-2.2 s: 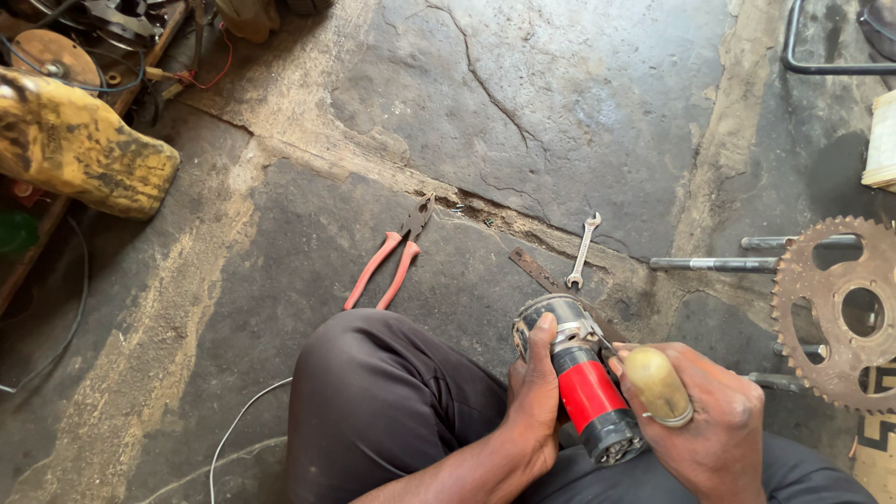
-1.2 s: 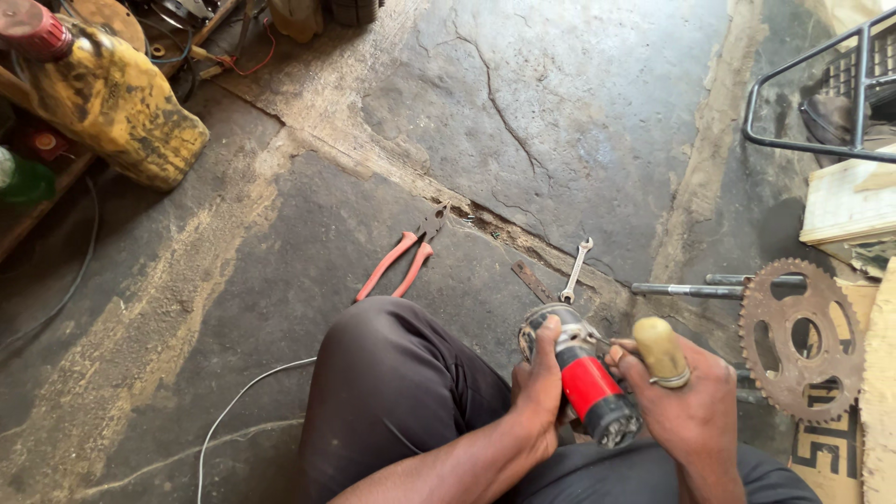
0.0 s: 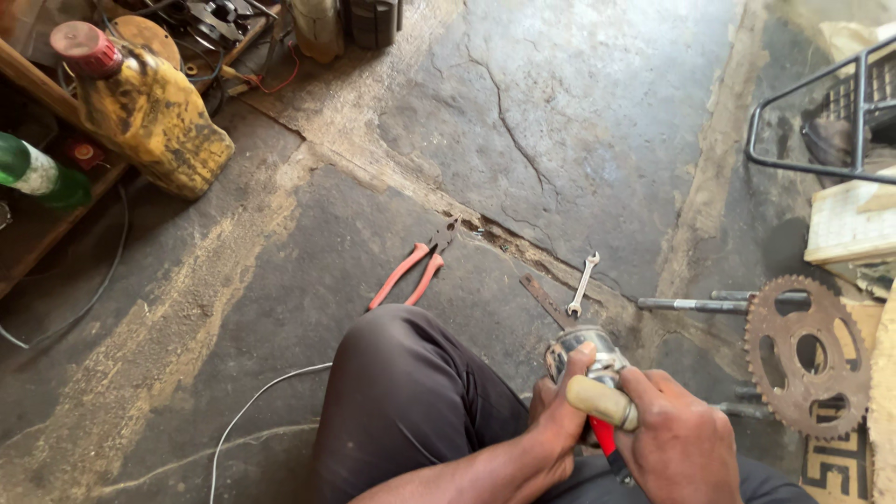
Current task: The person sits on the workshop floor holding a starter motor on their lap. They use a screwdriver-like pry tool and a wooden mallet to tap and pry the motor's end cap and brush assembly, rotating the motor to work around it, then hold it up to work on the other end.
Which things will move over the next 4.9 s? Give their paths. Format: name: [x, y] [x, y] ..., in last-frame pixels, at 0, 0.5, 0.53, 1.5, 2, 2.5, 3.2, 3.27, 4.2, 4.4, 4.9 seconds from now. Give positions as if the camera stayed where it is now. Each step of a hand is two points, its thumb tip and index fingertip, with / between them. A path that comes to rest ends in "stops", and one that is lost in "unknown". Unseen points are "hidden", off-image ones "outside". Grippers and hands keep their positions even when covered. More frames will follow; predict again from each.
black starter motor with red band: [594, 381] [600, 398] [601, 397] [601, 406] [614, 411] [573, 414] [561, 415] [563, 415] [550, 400] [544, 405] [553, 411]
thin metal tool with yellowish mallet-like head: [602, 400] [718, 388] [716, 390] [676, 420] [752, 441] [735, 384] [699, 401] [697, 402] [688, 398] [684, 397] [667, 401]
left hand: [583, 351]/[601, 392] [570, 335]/[604, 373] [568, 336]/[601, 372] [579, 342]/[595, 373] [579, 349]/[597, 385] [544, 354]/[590, 373] [546, 364]/[586, 382] [547, 365]/[587, 384] [518, 346]/[573, 359] [504, 354]/[563, 373] [503, 348]/[561, 381]
right hand: [613, 411]/[621, 377] [656, 377]/[660, 367] [655, 380]/[659, 369] [643, 407]/[660, 395] [704, 410]/[706, 401] [675, 372]/[678, 371] [641, 395]/[642, 385] [639, 396]/[640, 386] [634, 392]/[634, 381] [629, 392]/[629, 382] [612, 402]/[617, 395]

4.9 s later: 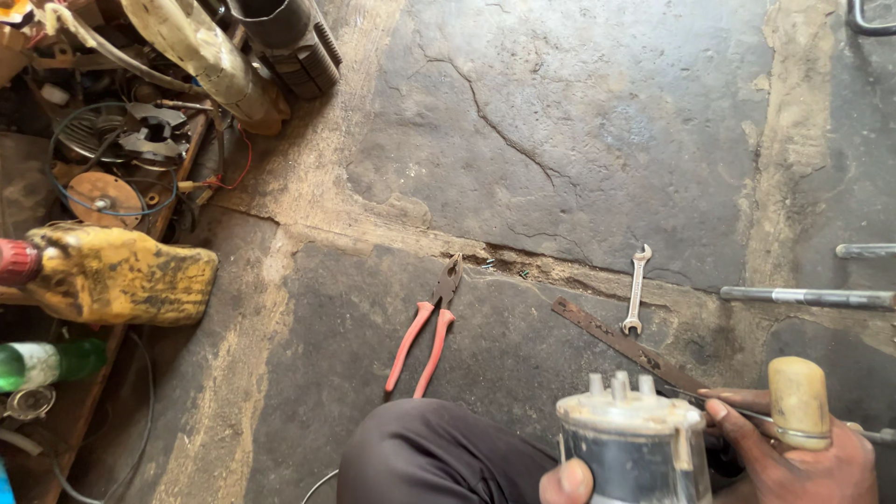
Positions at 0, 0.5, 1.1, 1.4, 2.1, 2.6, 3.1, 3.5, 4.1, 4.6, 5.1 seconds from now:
black starter motor with red band: [634, 451] [608, 429] [636, 453] [642, 458] [648, 465] [640, 469] [637, 466] [643, 464] [640, 455] [624, 441] [639, 424]
thin metal tool with yellowish mallet-like head: [798, 403] [851, 424] outside outside [809, 472] [785, 493] [841, 497] outside outside outside [829, 457]
left hand: [555, 382]/[640, 406] [548, 376]/[636, 410] [563, 381]/[659, 424] [569, 384]/[664, 423] [580, 389]/[675, 426] [584, 392]/[677, 429] [590, 390]/[684, 433] [587, 388]/[679, 432] [572, 384]/[662, 411] [563, 370]/[673, 418] [571, 364]/[661, 397]
right hand: [718, 414]/[724, 402] [750, 417]/[747, 406] [712, 473]/[723, 468] [695, 467]/[709, 454] [705, 445]/[718, 438] [695, 456]/[713, 449] [713, 455]/[723, 453] [767, 477]/[781, 486] [860, 453]/[847, 452] [812, 406]/[809, 392] [715, 422]/[729, 414]

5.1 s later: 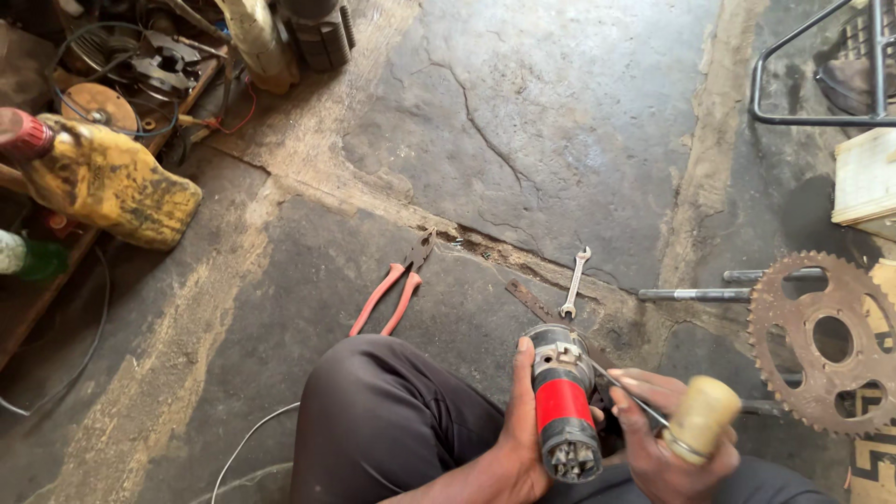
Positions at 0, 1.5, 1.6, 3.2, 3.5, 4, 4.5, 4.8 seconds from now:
black starter motor with red band: [563, 399] [584, 359] [576, 355] [589, 367] [556, 380] [552, 340] [571, 355] [567, 377]
thin metal tool with yellowish mallet-like head: [699, 419] hidden hidden hidden [603, 396] [674, 349] [757, 292] [715, 407]
left hand: [514, 344]/[583, 379] [544, 314]/[591, 336] [546, 307]/[589, 324] [546, 297]/[601, 322] [515, 312]/[587, 367] [530, 277]/[578, 311] [555, 292]/[586, 334] [532, 313]/[584, 367]
right hand: [622, 389]/[633, 383] [591, 444]/[586, 431] [590, 462]/[586, 446] outside [703, 494]/[696, 470] [606, 371]/[599, 358] [673, 327]/[676, 324] [645, 385]/[664, 376]

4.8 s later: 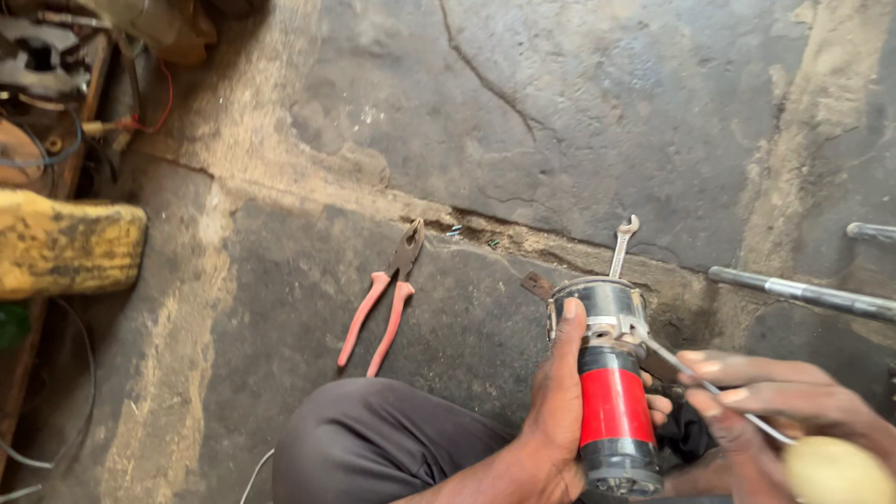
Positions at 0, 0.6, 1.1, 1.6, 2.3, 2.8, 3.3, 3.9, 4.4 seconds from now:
black starter motor with red band: [609, 385] [615, 380] [616, 381] [615, 382] [601, 377] [602, 372] [605, 377] [609, 373] [603, 364]
thin metal tool with yellowish mallet-like head: [833, 473] [839, 464] [863, 463] outside outside outside [895, 476] [890, 476] [845, 486]
left hand: [561, 304]/[634, 366] [552, 303]/[652, 375] [546, 307]/[669, 369] [538, 309]/[679, 352] [526, 305]/[674, 342] [526, 301]/[672, 338] [529, 299]/[678, 352] [541, 293]/[663, 364] [534, 288]/[663, 366]
right hand: [718, 402]/[748, 397] [728, 387]/[741, 385] [724, 391]/[742, 387] [742, 398]/[761, 400] [743, 400]/[763, 398] [745, 404]/[767, 399] [738, 401]/[760, 396] [727, 394]/[749, 387] [713, 387]/[726, 379]

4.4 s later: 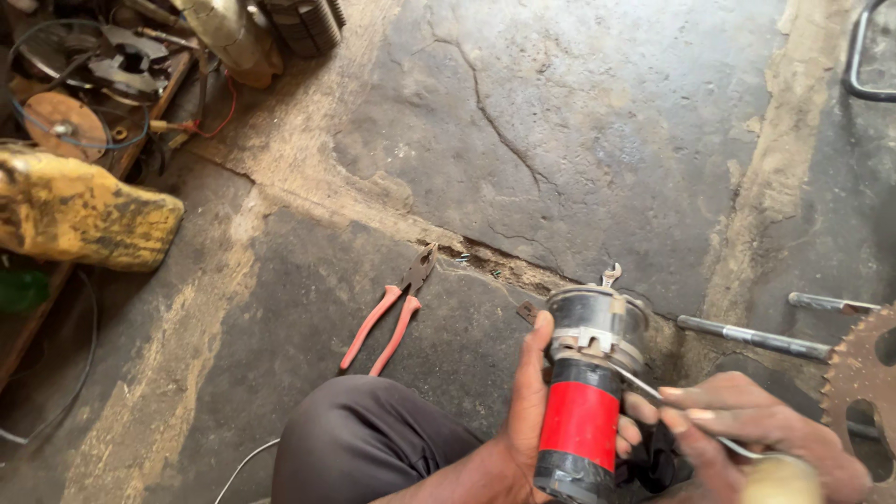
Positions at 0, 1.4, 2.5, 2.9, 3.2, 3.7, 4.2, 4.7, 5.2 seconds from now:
thin metal tool with yellowish mallet-like head: [778, 482] [780, 474] [800, 473] [817, 476] [781, 479] [776, 421] [659, 419] [737, 465] [778, 448]
left hand: [529, 320]/[638, 397] [545, 318]/[643, 398] [540, 322]/[638, 393] [543, 323]/[643, 389] [547, 326]/[639, 397] [535, 324]/[640, 381] [537, 323]/[638, 373] [526, 329]/[617, 370] [525, 323]/[620, 367]
right hand: [679, 411]/[689, 402] [689, 407]/[705, 395] [691, 419]/[706, 411] [693, 422]/[709, 416] [690, 416]/[706, 406] [733, 446]/[769, 430] [703, 441]/[703, 422] [655, 410]/[667, 411] [677, 403]/[690, 398]

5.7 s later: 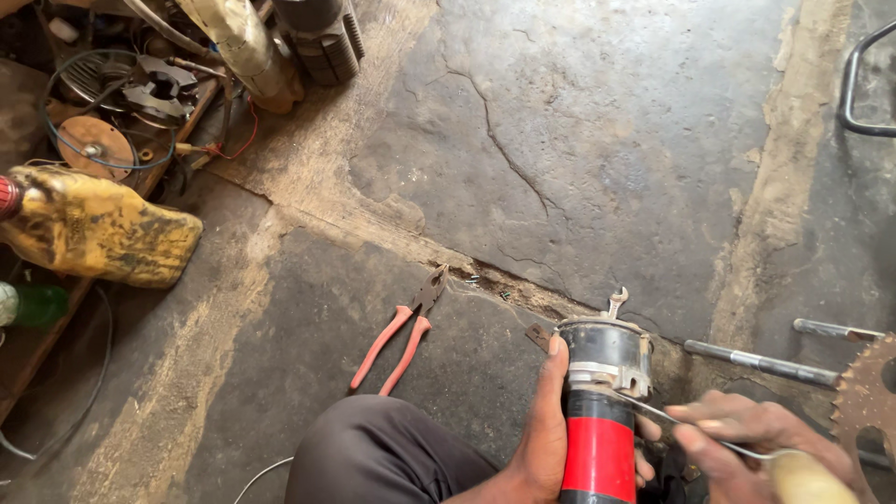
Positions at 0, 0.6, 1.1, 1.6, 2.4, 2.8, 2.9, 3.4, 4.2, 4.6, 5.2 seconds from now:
black starter motor with red band: [602, 413] [600, 411] [596, 408] [597, 411] [608, 420] [596, 403] [595, 400] [598, 410] [604, 421] [609, 427] [618, 440]
thin metal tool with yellowish mallet-like head: [806, 479] [794, 484] [838, 454] [826, 461] [775, 494] [743, 438] [721, 440] [847, 485] [808, 464] [820, 467] [857, 449]
left hand: [545, 345]/[635, 400] [539, 344]/[627, 369] [522, 336]/[632, 361] [527, 339]/[632, 381] [549, 345]/[615, 367] [531, 337]/[616, 361] [530, 336]/[615, 356] [563, 344]/[602, 355] [570, 349]/[621, 373] [582, 353]/[624, 382] [605, 364]/[630, 397]
right hand: [689, 424]/[703, 419] [695, 434]/[704, 421] [708, 422]/[726, 421] [700, 427]/[714, 424] [687, 440]/[702, 434] [787, 462]/[805, 452] [784, 471]/[803, 453] [721, 431]/[735, 426] [706, 427]/[726, 419] [715, 439]/[734, 428] [745, 446]/[762, 440]

